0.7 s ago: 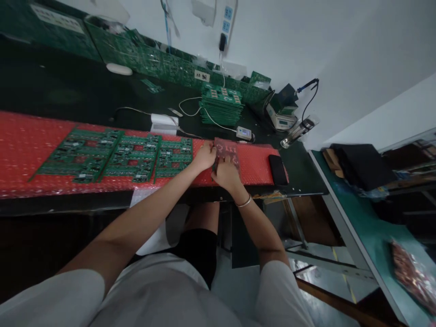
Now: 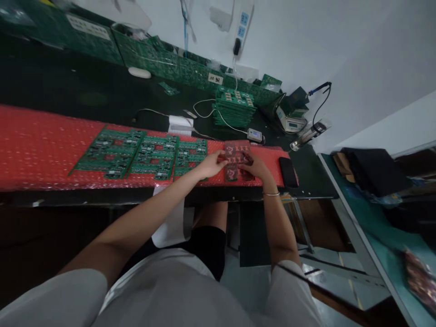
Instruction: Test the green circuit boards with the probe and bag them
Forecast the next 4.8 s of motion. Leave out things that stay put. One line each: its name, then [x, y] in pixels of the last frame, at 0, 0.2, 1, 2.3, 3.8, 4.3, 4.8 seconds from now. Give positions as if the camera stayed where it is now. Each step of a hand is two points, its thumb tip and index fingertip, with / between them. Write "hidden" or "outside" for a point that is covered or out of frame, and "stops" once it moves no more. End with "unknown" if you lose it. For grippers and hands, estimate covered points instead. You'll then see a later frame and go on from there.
red bubble-wrap bundle of boards: [238, 161] [238, 160] [226, 152] [200, 155] [163, 154] [153, 152] [110, 156]
green circuit board: [190, 157] [192, 159] [210, 162] hidden hidden hidden hidden
green circuit board: [155, 156] [155, 156] [155, 156] [164, 160] hidden hidden hidden
green circuit board: [110, 152] [110, 152] [110, 152] [110, 152] [119, 156] [123, 158] hidden
left hand: [225, 161]/[228, 154] [214, 167]/[215, 153] [210, 165]/[205, 151] [177, 169]/[178, 152] [123, 165]/[120, 146] [132, 169]/[123, 150] [56, 135]/[84, 143]
right hand: [239, 166]/[241, 152] [239, 165]/[241, 149] [220, 155]/[223, 146] [197, 157]/[201, 143] [162, 154]/[164, 141] [148, 149]/[155, 143] [75, 153]/[93, 123]

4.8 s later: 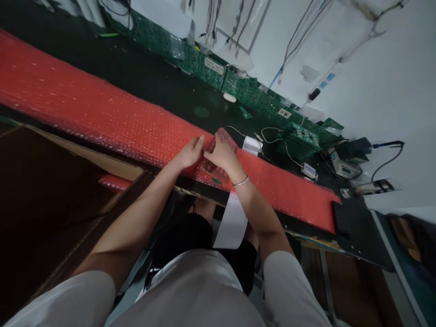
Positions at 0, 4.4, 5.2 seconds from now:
red bubble-wrap bundle of boards: [218, 158] [317, 202] [317, 202]
long red bubble-wrap sheet: [106, 114] hidden [273, 180]
right hand: [206, 151]/[218, 133] [313, 151]/[319, 142] [337, 236]/[333, 235]

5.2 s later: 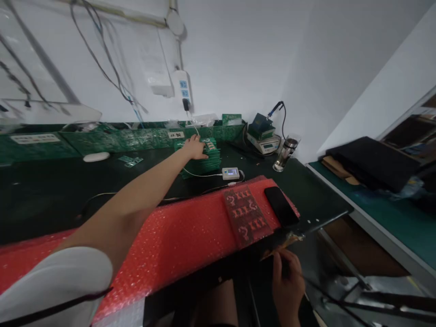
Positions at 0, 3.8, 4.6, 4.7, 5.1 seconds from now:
green circuit board: hidden [34, 303] [63, 295] [66, 293] [60, 293]
green circuit board: hidden [164, 166] [184, 156] [184, 156] [105, 171]
left hand: [208, 158]/[204, 146] [50, 268]/[43, 271] [68, 301]/[45, 276] [69, 300]/[44, 277] outside
right hand: [277, 255]/[275, 254] [92, 301]/[114, 264] [201, 164]/[201, 155] [203, 159]/[200, 160] [143, 165]/[155, 162]

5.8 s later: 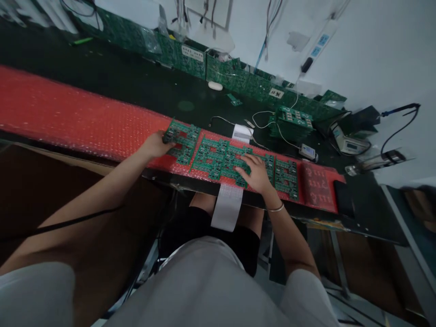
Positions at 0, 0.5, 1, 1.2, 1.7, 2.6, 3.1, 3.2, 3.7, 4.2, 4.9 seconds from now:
thin wired test probe: hidden hidden hidden hidden hidden [338, 146] [309, 154] [314, 153] [349, 153] [299, 156] [298, 157]
left hand: [174, 142]/[168, 136] [193, 160]/[193, 144] [196, 171]/[199, 152] [199, 159]/[198, 144] [219, 112]/[212, 114] unknown
right hand: [237, 167]/[239, 157] [227, 176]/[229, 162] [227, 176]/[230, 161] [227, 174]/[230, 159] [247, 163]/[243, 163] [348, 142]/[348, 144] [312, 151]/[312, 151] unknown

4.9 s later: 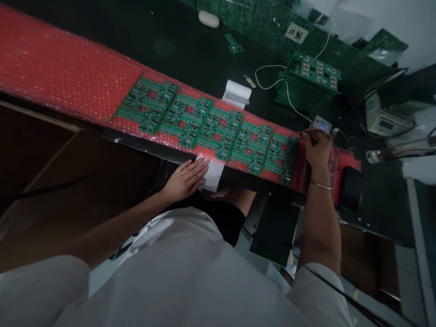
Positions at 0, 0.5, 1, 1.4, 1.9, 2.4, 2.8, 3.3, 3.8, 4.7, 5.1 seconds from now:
thin wired test probe: [303, 133] [302, 133] [302, 133] [302, 133] [304, 131] [301, 133] [297, 132] [294, 131] [295, 132] [298, 148] [296, 149]
small white label sticker: hidden hidden hidden hidden [198, 168] [242, 154] [283, 146] [289, 143] hidden hidden hidden
left hand: [200, 180]/[211, 170] [195, 172]/[197, 167] [196, 169]/[197, 167] [194, 169]/[195, 171] [194, 169]/[193, 170] [239, 152]/[237, 154] [281, 142]/[280, 145] [286, 140]/[285, 142] unknown
right hand: [303, 133]/[303, 133] [303, 133]/[303, 133] [302, 133]/[302, 133] [301, 132]/[302, 133] [299, 129]/[300, 132] [299, 130]/[298, 135] [294, 132]/[293, 134] [292, 130]/[292, 134] [294, 131]/[292, 133] [297, 150]/[292, 150] [295, 149]/[291, 150]

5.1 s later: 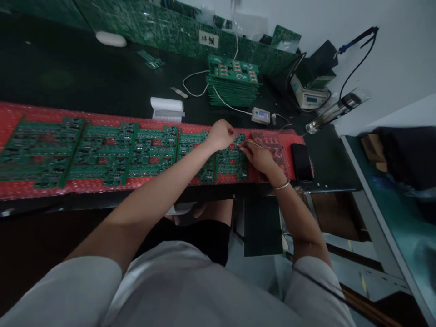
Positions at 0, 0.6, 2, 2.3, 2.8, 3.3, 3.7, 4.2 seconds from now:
thin wired test probe: [243, 146] [241, 159] [241, 158] [243, 154] [230, 154] stops
right hand: [241, 147]/[239, 149] [238, 160]/[241, 161] [237, 160]/[240, 160] [240, 156]/[240, 157] [231, 157]/[228, 159] stops

